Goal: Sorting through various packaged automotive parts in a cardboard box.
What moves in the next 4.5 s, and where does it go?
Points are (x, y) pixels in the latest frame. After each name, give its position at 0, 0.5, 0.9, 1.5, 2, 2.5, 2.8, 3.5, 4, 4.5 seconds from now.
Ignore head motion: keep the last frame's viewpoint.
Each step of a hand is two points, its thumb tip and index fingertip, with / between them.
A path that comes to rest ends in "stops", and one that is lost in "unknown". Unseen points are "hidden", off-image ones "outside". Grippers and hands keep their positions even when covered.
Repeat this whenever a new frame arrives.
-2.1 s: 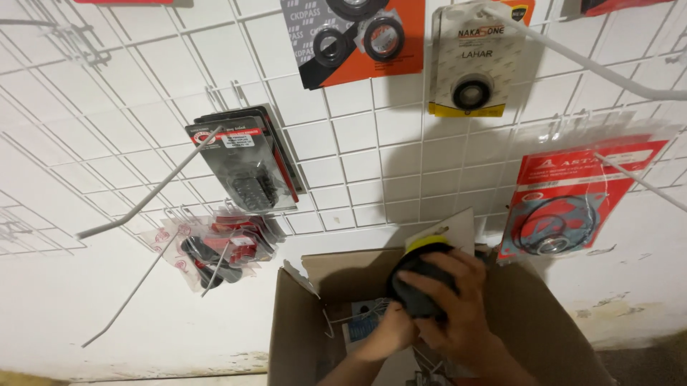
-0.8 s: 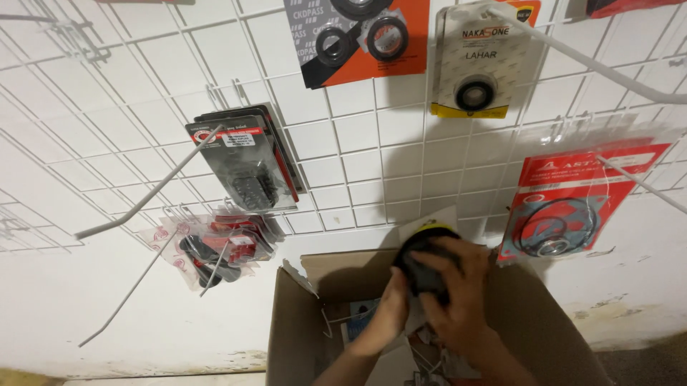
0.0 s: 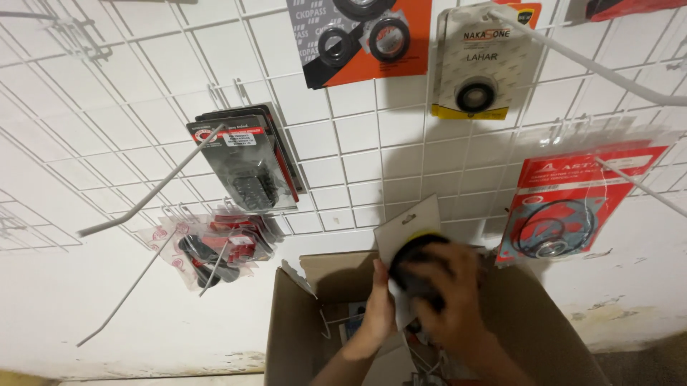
CKDPASS oil seal blister pack with white back: (408, 255) (400, 251) (391, 247) (378, 245) (376, 246) (378, 247) (382, 249) (405, 247) (415, 259) (417, 266)
black and yellow cleaning cloth: (422, 270) (409, 279) (402, 282) (422, 271) (436, 275) (438, 275) (428, 284) (400, 279) (420, 263) (450, 252)
left hand: (375, 264)/(406, 242) (363, 256)/(400, 250) (347, 250)/(383, 234) (331, 248)/(370, 220) (328, 250)/(366, 224) (330, 254)/(361, 227) (334, 254)/(367, 225) (366, 251)/(402, 259) (386, 270)/(388, 247) (387, 259)/(397, 252)
right hand: (415, 301)/(409, 270) (400, 311)/(389, 284) (395, 316)/(384, 289) (420, 309)/(405, 283) (429, 307)/(417, 285) (430, 307)/(423, 280) (421, 318)/(411, 295) (400, 313)/(386, 262) (425, 290)/(411, 247) (453, 268)/(446, 224)

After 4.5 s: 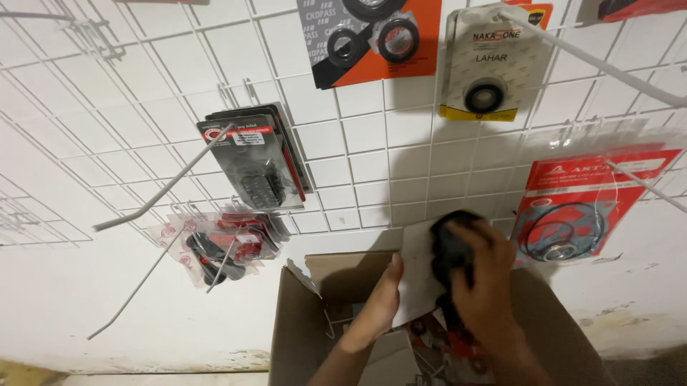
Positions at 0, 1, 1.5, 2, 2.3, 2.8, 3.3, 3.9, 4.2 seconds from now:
CKDPASS oil seal blister pack with white back: (422, 269) (430, 277) (426, 289) (425, 282) (429, 286) (428, 287) (422, 281) (425, 272) (424, 269)
left hand: (392, 261)/(403, 255) (417, 272)/(424, 256) (421, 266)/(436, 247) (419, 268)/(436, 246) (428, 274)/(444, 252) (423, 267)/(440, 248) (413, 263)/(431, 252) (401, 264)/(415, 247) (393, 260)/(404, 252)
right hand: (459, 272)/(453, 228) (464, 273)/(464, 230) (449, 286)/(445, 243) (453, 281)/(454, 240) (448, 278)/(454, 241) (444, 290)/(444, 248) (450, 282)/(449, 239) (458, 264)/(464, 225) (456, 271)/(456, 229)

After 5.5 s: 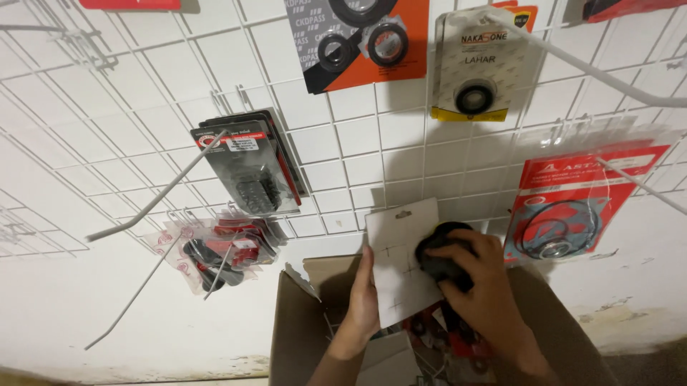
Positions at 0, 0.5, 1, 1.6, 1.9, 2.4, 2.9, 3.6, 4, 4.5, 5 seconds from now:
CKDPASS oil seal blister pack with white back: (407, 262) (400, 260) (396, 256) (400, 260) (404, 260) (402, 260) (386, 253) (416, 265) (424, 269) (420, 283) (437, 270)
black and yellow cleaning cloth: (448, 257) (437, 270) (423, 290) (415, 302) (416, 299) (413, 313) (425, 284) (413, 284) (426, 273) (441, 261) (467, 256)
left hand: (366, 256)/(371, 242) (358, 251)/(379, 233) (355, 255)/(370, 238) (357, 258)/(369, 249) (363, 262)/(374, 253) (356, 258)/(374, 245) (341, 252)/(376, 232) (379, 258)/(420, 267) (387, 258)/(428, 250) (401, 267)/(414, 243) (446, 290)/(433, 233)
right hand: (445, 287)/(430, 253) (438, 303)/(419, 274) (437, 330)/(412, 304) (419, 341)/(400, 317) (422, 344)/(401, 320) (434, 351)/(400, 335) (439, 321)/(411, 294) (414, 321)/(393, 289) (422, 309)/(408, 270) (434, 288)/(427, 243) (441, 267)/(453, 223)

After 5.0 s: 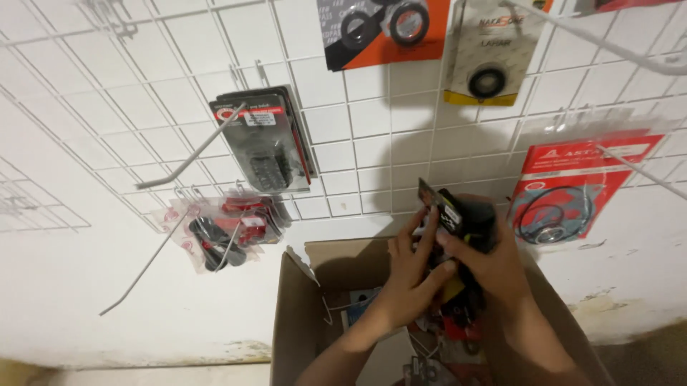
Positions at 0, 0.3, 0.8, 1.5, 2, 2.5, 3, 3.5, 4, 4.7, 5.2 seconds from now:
CKDPASS oil seal blister pack with white back: (442, 247) (442, 261) (419, 229) (405, 235) (413, 226) (383, 229) (391, 226) (389, 223) (371, 216) (371, 218) (361, 218)
black and yellow cleaning cloth: (470, 234) (514, 229) (482, 199) (424, 204) (413, 223) (398, 213) (395, 233) (388, 241) (389, 256) (389, 254) (384, 277)
left hand: (452, 263)/(439, 211) (431, 225)/(390, 176) (390, 181)/(384, 188) (384, 243)/(383, 210) (370, 214)/(402, 204) (337, 195)/(351, 194) (354, 205)/(377, 197) (344, 210)/(363, 205) (307, 198)/(351, 192) (327, 207)/(368, 197) (307, 218)/(340, 193)
right hand: (445, 244)/(457, 203) (478, 234)/(491, 205) (448, 210)/(472, 172) (411, 229)/(421, 182) (398, 255)/(395, 216) (389, 226)/(383, 202) (389, 251)/(381, 231) (379, 263)/(372, 244) (384, 261)/(376, 247) (379, 258)/(370, 244) (379, 297)/(377, 284)

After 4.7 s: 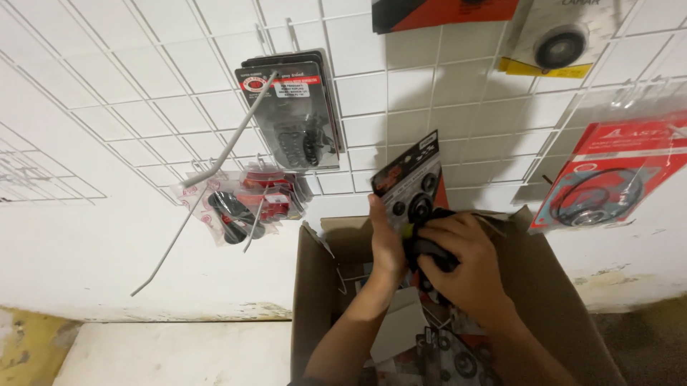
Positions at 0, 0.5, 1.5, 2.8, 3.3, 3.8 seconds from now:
CKDPASS oil seal blister pack with white back: (411, 200) (402, 201) (400, 199) (429, 208) (423, 207) (427, 211)
black and yellow cleaning cloth: (434, 242) (426, 265) (431, 256) (450, 231) (444, 232) (484, 235)
left hand: (365, 188)/(406, 177) (344, 199)/(377, 173) (338, 201)/(374, 177) (381, 199)/(390, 184) (383, 198)/(409, 188) (386, 194)/(395, 182)
right hand: (422, 245)/(414, 231) (419, 285)/(418, 272) (427, 272)/(417, 249) (451, 252)/(442, 218) (447, 254)/(440, 219) (484, 236)/(474, 208)

